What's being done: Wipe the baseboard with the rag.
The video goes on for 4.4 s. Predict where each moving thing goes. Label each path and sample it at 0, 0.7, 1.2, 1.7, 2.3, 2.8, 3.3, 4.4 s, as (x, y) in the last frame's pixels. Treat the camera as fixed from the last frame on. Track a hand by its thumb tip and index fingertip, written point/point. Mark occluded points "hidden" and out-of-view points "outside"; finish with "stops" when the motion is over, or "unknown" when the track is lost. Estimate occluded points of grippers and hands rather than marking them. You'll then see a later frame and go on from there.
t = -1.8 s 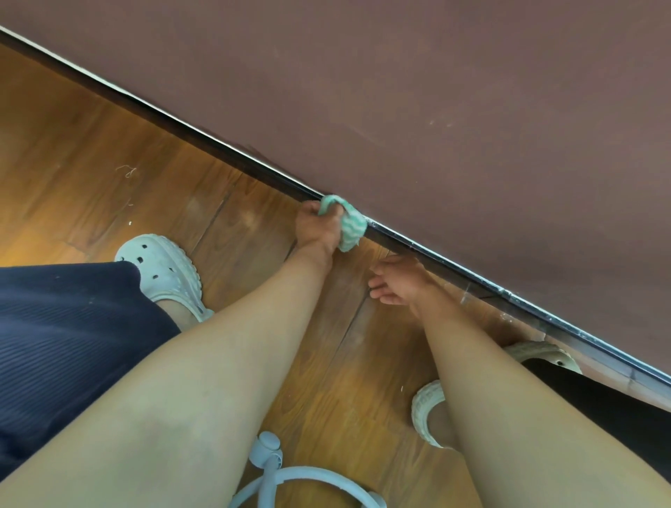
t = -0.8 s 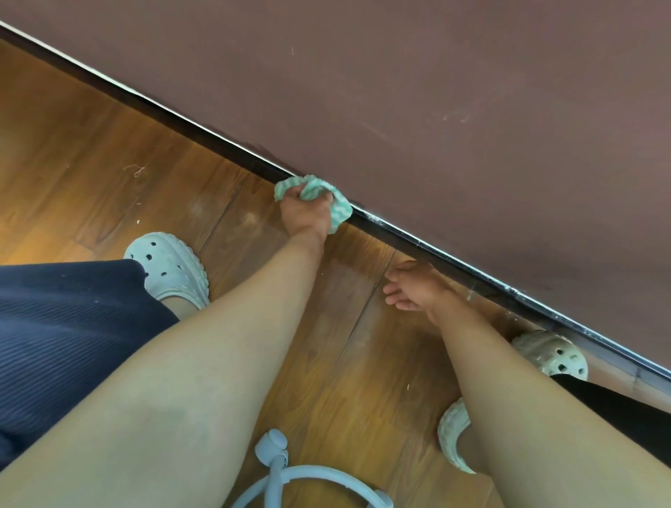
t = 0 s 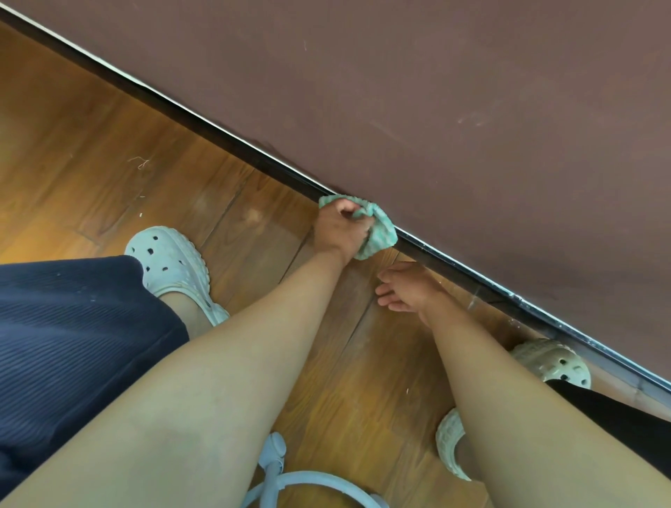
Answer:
green striped rag: (369, 222) (349, 210) (380, 228) (399, 239) (422, 252) (382, 271) (396, 237) (414, 246)
left hand: (373, 222)/(366, 218) (339, 200)/(331, 197) (376, 220)/(369, 218) (403, 239)/(397, 233) (416, 252)/(411, 239) (366, 262)/(351, 252) (386, 241)/(372, 230) (412, 235)/(397, 232)
right hand: (381, 272)/(377, 275) (398, 271)/(394, 274) (397, 274)/(393, 276) (408, 275)/(399, 279) (443, 300)/(435, 305) (450, 306)/(441, 298) (471, 306)/(459, 307) (459, 309)/(451, 308)

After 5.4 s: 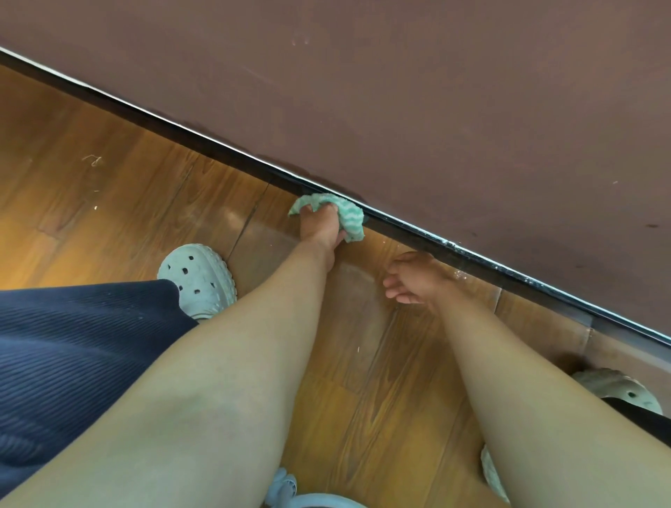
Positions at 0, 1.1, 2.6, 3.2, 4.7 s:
green striped rag: (338, 212) (391, 237) (366, 214) (385, 222) (410, 257)
left hand: (332, 208)/(322, 203) (374, 223)/(373, 223) (366, 207)/(356, 207) (382, 220)/(378, 215) (411, 258)/(391, 240)
right hand: (389, 264)/(386, 265) (417, 270)/(409, 270) (431, 273)/(425, 275) (438, 276)/(431, 277) (472, 296)/(464, 290)

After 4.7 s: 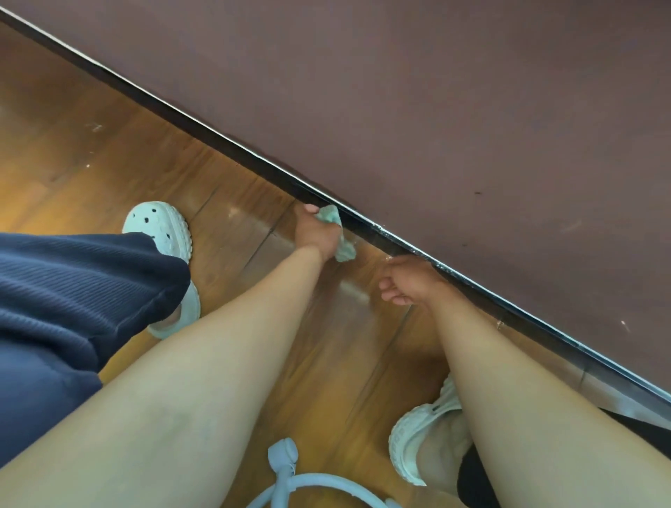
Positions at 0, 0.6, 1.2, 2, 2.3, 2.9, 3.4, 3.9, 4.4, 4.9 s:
green striped rag: (335, 229) (357, 248) (358, 215) (387, 237) (404, 249) (395, 254) (401, 262) (417, 274) (415, 273) (413, 257)
left hand: (335, 230)/(321, 213) (354, 236)/(354, 227) (353, 217)/(349, 208) (383, 244)/(378, 232) (403, 256)/(398, 244) (388, 256)/(390, 251) (402, 270)/(394, 268) (429, 301)/(424, 298) (422, 287)/(417, 286) (413, 252)/(408, 251)
right hand: (385, 270)/(381, 266) (395, 267)/(388, 267) (412, 259)/(405, 261) (437, 291)/(432, 293) (430, 293)/(427, 292) (429, 298)/(426, 299) (433, 301)/(427, 302) (442, 305)/(436, 306) (456, 308)/(450, 309) (452, 308)/(446, 307)

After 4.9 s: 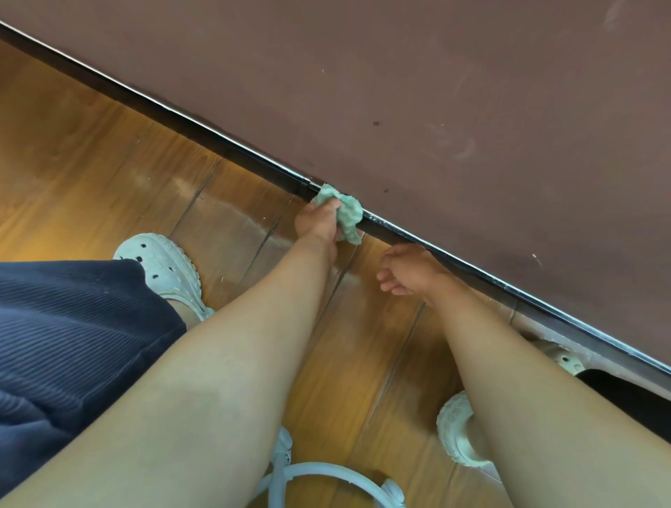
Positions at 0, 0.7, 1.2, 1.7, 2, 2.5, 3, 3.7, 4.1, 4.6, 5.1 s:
green striped rag: (344, 209) (351, 215) (360, 220) (361, 218) (353, 214) (369, 222) (384, 231) (369, 225) (398, 244) (387, 240) (376, 239)
left hand: (343, 204)/(339, 203) (355, 207)/(345, 214) (365, 215)/(357, 221) (369, 222)/(360, 212) (342, 207)/(327, 204) (352, 209)/(341, 205) (370, 217)/(365, 214) (355, 206)/(348, 206) (394, 226)/(383, 227) (381, 219)/(371, 226) (374, 232)/(367, 235)
right hand: (382, 258)/(379, 258) (382, 261)/(378, 262) (394, 269)/(391, 271) (396, 289)/(393, 289) (405, 273)/(399, 273) (410, 281)/(404, 285) (414, 283)/(408, 286) (430, 281)/(423, 282) (420, 285)/(414, 286) (408, 280)/(402, 282) (410, 281)/(404, 283)

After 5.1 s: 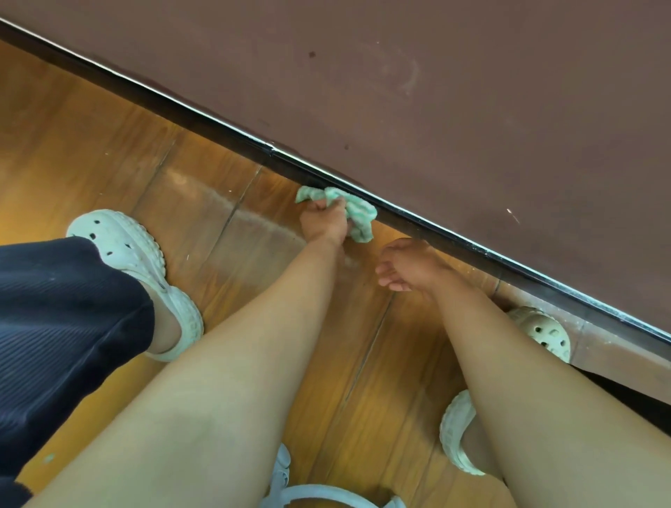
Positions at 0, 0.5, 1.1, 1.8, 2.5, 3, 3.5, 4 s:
green striped rag: (348, 208) (374, 219) (373, 225) (387, 255) (379, 209) (416, 227) stops
left hand: (346, 201)/(338, 204) (370, 213)/(366, 215) (361, 216)/(357, 221) (367, 244)/(370, 243) (370, 202)/(357, 200) (409, 214)/(403, 210) (429, 226)/(425, 221) (425, 223)/(416, 218)
right hand: (383, 250)/(377, 253) (386, 261)/(382, 266) (419, 276)/(412, 269) (442, 318)/(437, 320) (435, 282)/(428, 287) (450, 273)/(439, 273) (470, 275)/(459, 275) (476, 281)/(462, 281)

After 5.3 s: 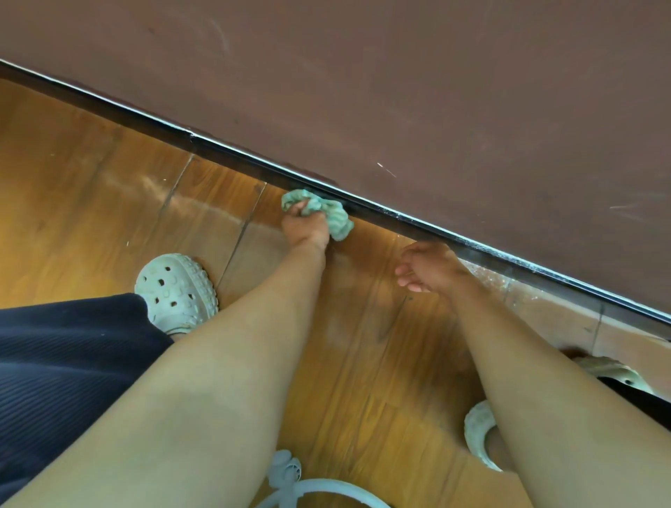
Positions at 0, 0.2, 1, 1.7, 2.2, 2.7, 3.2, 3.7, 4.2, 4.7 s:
green striped rag: (324, 212) (343, 220) (345, 218) (337, 198) (353, 203) (375, 217) (378, 216) (378, 215) (392, 215) (424, 234)
left hand: (323, 214)/(314, 205) (348, 228)/(337, 209) (340, 217)/(331, 204) (338, 189)/(317, 186) (352, 197)/(333, 193) (375, 214)/(358, 200) (374, 216)/(361, 203) (371, 211)/(362, 210) (389, 210)/(379, 210) (422, 221)/(405, 223)
right hand: (403, 252)/(398, 255) (398, 255)/(394, 258) (399, 252)/(394, 254) (399, 251)/(393, 254) (399, 255)/(393, 256) (410, 272)/(409, 272) (428, 275)/(422, 276) (443, 285)/(436, 286) (463, 286)/(457, 287) (468, 279)/(460, 279)

